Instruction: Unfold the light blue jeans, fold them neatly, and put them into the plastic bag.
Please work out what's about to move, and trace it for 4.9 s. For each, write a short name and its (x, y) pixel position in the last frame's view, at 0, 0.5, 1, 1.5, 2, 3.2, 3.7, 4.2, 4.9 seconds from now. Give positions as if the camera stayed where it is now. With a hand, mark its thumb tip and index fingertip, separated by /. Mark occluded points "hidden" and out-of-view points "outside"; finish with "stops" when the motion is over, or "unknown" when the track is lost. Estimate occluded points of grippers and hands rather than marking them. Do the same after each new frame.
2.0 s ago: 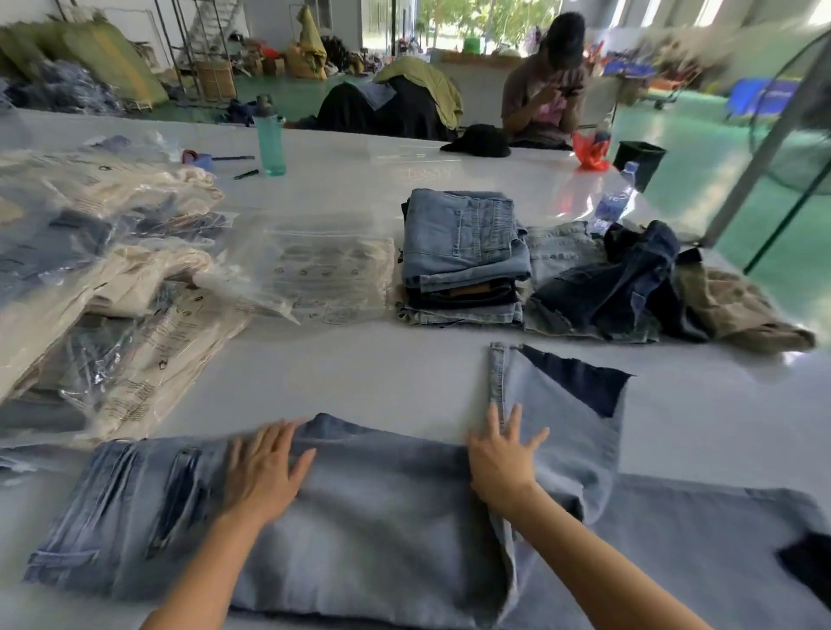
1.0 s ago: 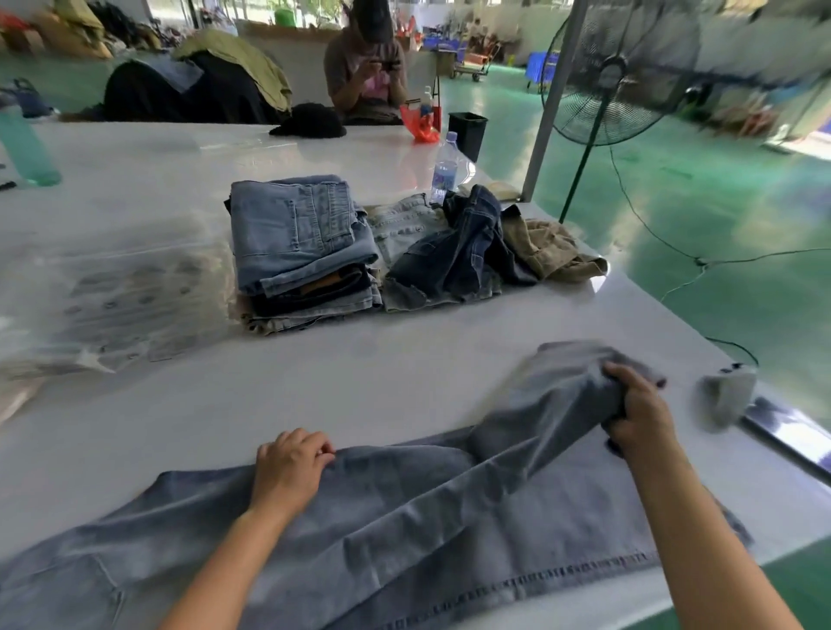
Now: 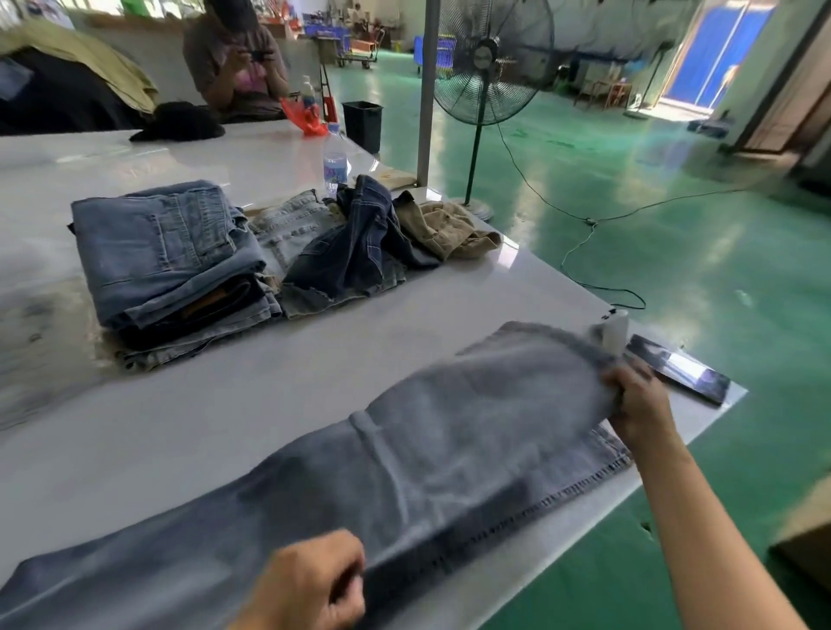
light blue jeans: (318, 500) (336, 502) (334, 504) (343, 506) (348, 495) (364, 474) (362, 483) (362, 479) (332, 528)
left hand: (347, 574)/(345, 585) (388, 540)/(376, 530) (376, 548)/(357, 508) (375, 562)/(375, 495) (371, 519)/(352, 453) (408, 523)/(365, 445) (414, 547)/(377, 449) (400, 510)/(397, 528) (344, 459)/(346, 450)
right hand: (598, 378)/(599, 368) (545, 396)/(575, 409) (559, 397)/(585, 408) (579, 428)/(604, 408) (569, 375)/(589, 382) (435, 377)/(424, 353) (474, 379)/(469, 355) (584, 361)/(593, 361) (538, 361)/(537, 366)

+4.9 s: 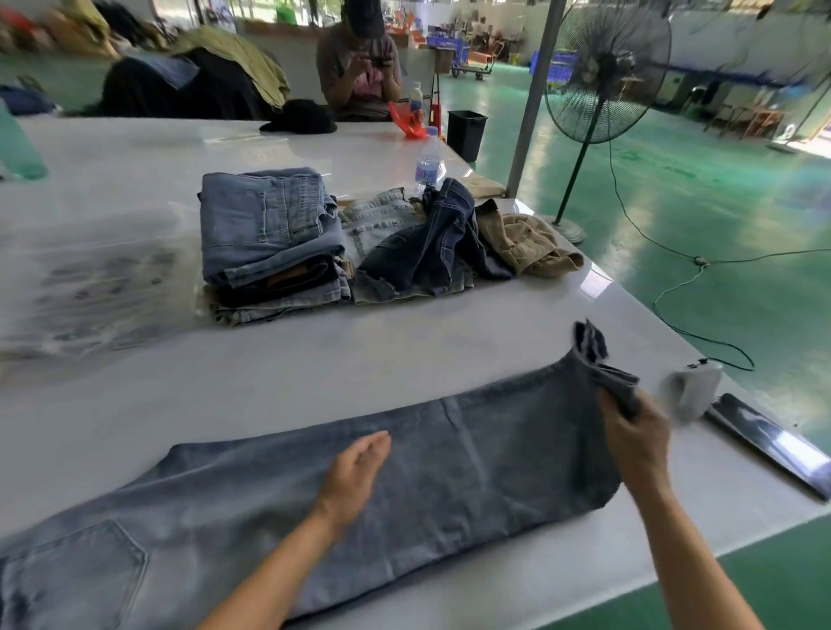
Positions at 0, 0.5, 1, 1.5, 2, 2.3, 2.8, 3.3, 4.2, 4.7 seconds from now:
light blue jeans: (357, 507) (287, 523) (251, 535) (244, 547) (259, 531) (288, 509) (290, 506) (298, 494) (294, 492) (288, 497)
left hand: (381, 444)/(385, 436) (350, 466)/(346, 468) (269, 502)/(271, 505) (269, 500)/(251, 490) (288, 491)/(294, 474) (344, 485)/(334, 457) (336, 506)/(330, 463) (340, 499)/(309, 467) (338, 509)/(303, 494) (344, 455)/(313, 429)
right hand: (602, 394)/(600, 399) outside/(330, 585) (410, 479)/(419, 436) (391, 452)/(402, 418) (466, 398)/(473, 375) (470, 408)/(479, 386) (355, 447)/(361, 411) (366, 422)/(375, 405) (306, 423)/(311, 410) (451, 388)/(472, 363)

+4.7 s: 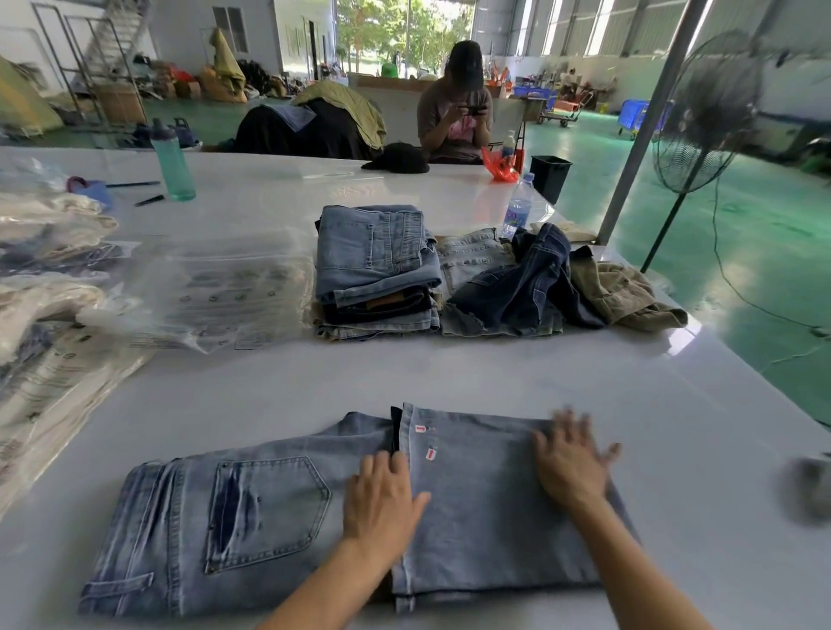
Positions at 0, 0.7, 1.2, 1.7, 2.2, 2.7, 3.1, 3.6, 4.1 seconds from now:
light blue jeans: (370, 513) (369, 515) (376, 512) (371, 511) (441, 494) (474, 506) (478, 508) stops
left hand: (431, 482)/(403, 451) (438, 504)/(424, 446) (184, 501)/(123, 523) (161, 454)/(143, 458) (471, 393)/(454, 384) (433, 460)/(414, 405) (418, 484)/(397, 431) (427, 493)/(413, 440) (425, 473)/(399, 422)
right hand: (538, 433)/(560, 410) (475, 513)/(481, 470) (378, 501)/(404, 451) (377, 490)/(396, 447) (485, 374)/(414, 396) (534, 477)/(530, 469) (524, 456)/(543, 462) (551, 458)/(562, 465) (476, 428)/(484, 395)

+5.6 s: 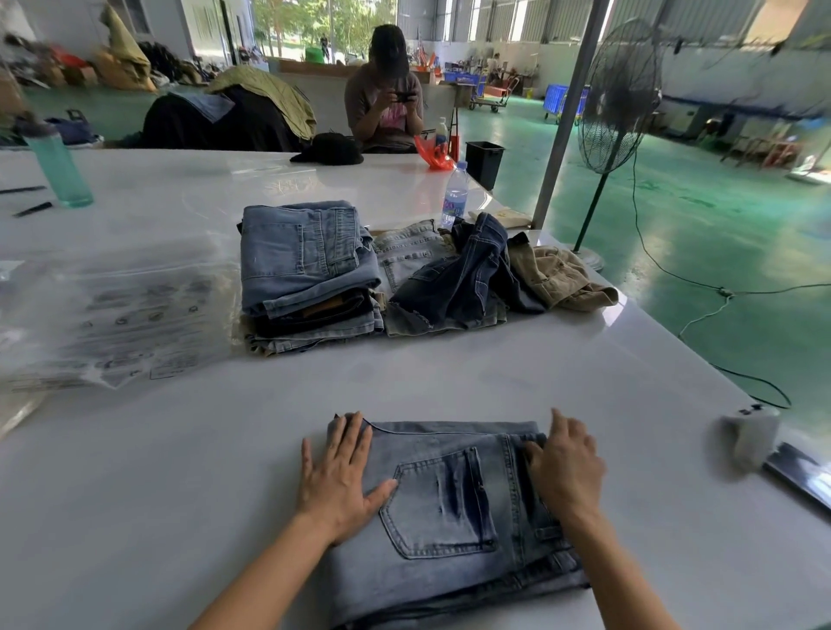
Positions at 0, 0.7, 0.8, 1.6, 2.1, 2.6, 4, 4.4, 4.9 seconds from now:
clear printed plastic bag: (130, 318) (130, 318) (130, 318) (130, 318) (130, 318) (125, 299) outside outside (74, 607)
left hand: (393, 475)/(362, 418) (400, 555)/(384, 492) (399, 604)/(377, 562) (309, 604)/(312, 605) (359, 429)/(338, 401) (159, 376)/(158, 357) (195, 503)/(166, 499) outside/(214, 623) (340, 495)/(303, 507)
right hand: (530, 439)/(556, 410) (532, 476)/(558, 469) (532, 473)/(556, 476) (536, 479)/(556, 491) (530, 475)/(554, 466) (419, 435)/(438, 432) (299, 548)/(304, 496) (421, 447)/(436, 408) (439, 478)/(428, 448)

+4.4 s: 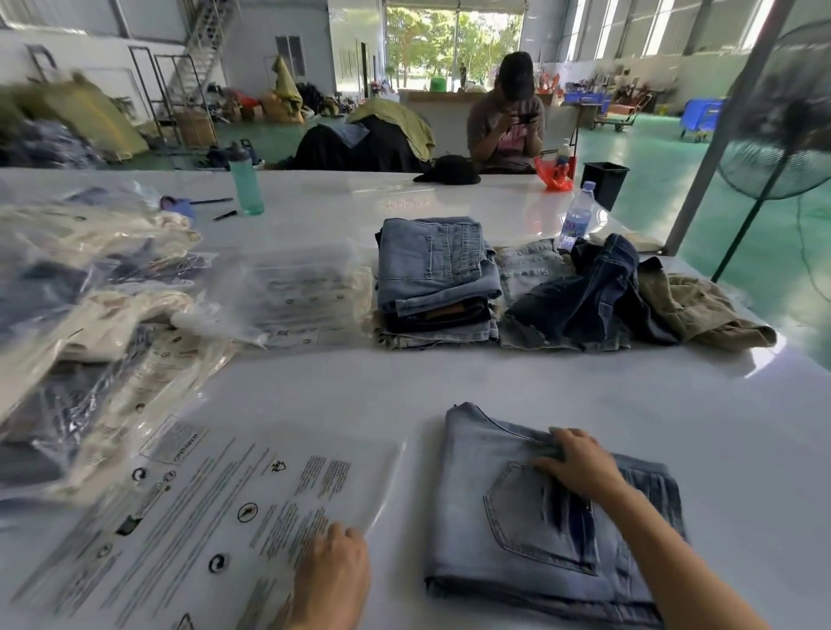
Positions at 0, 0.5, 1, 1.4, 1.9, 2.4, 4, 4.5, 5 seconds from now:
light blue jeans: (556, 517) (551, 528) (559, 566) (590, 503) (606, 458) (610, 468) (463, 534) (421, 529) (304, 493)
clear printed plastic bag: (221, 526) (267, 508) (298, 488) (293, 496) (317, 505) (326, 496) (310, 499) (324, 494) (314, 491)
left hand: (363, 582)/(347, 558) (454, 481)/(419, 485) (426, 483)/(435, 483) (415, 497)/(413, 501) (440, 514)/(435, 505) (490, 531)/(452, 487) (451, 507)/(458, 438) (456, 534)/(473, 461) (484, 527)/(509, 483)
right hand: (532, 455)/(548, 422) (550, 489)/(540, 457) (555, 587)/(546, 547) (573, 521)/(562, 468) (613, 479)/(607, 461) (624, 493)/(611, 465) (481, 505)/(495, 436) (516, 541)/(517, 526) (462, 497)/(450, 485)

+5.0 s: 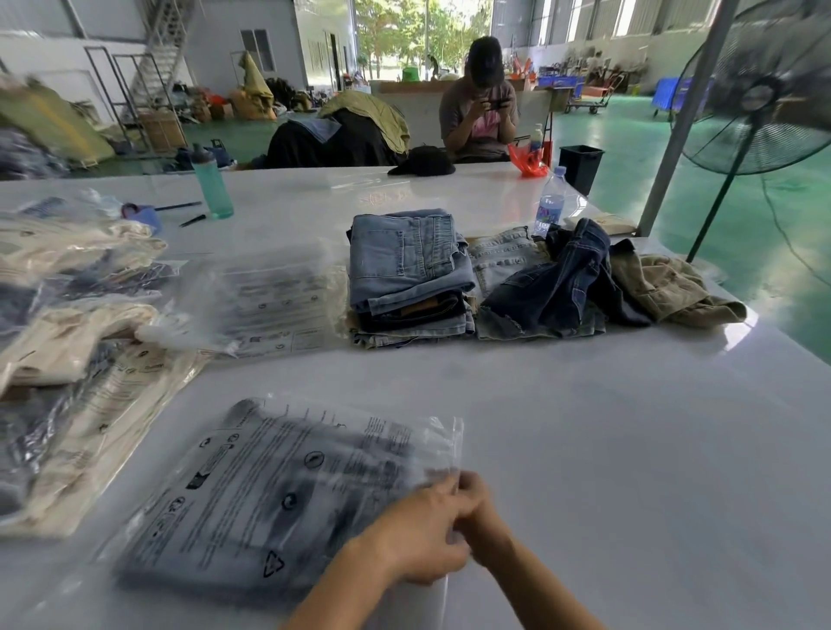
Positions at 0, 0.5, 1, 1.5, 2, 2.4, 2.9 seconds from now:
light blue jeans: (279, 504) (283, 505) (330, 477) (343, 467) (343, 467) (343, 467) (352, 461)
clear printed plastic bag: (279, 507) (280, 515) (329, 489) (342, 474) (348, 461) (349, 465) (358, 456)
left hand: (461, 526)/(486, 479) (385, 617)/(405, 519) (476, 458)/(474, 471) (445, 362)/(442, 360) (450, 359)/(450, 369) (451, 347)/(452, 360) (429, 303)/(427, 315)
right hand: (442, 495)/(430, 484) (435, 438)/(450, 445) (459, 403)/(462, 395) (455, 375)/(452, 379) (461, 369)/(461, 372) (454, 358)/(456, 373) (521, 582)/(542, 603)

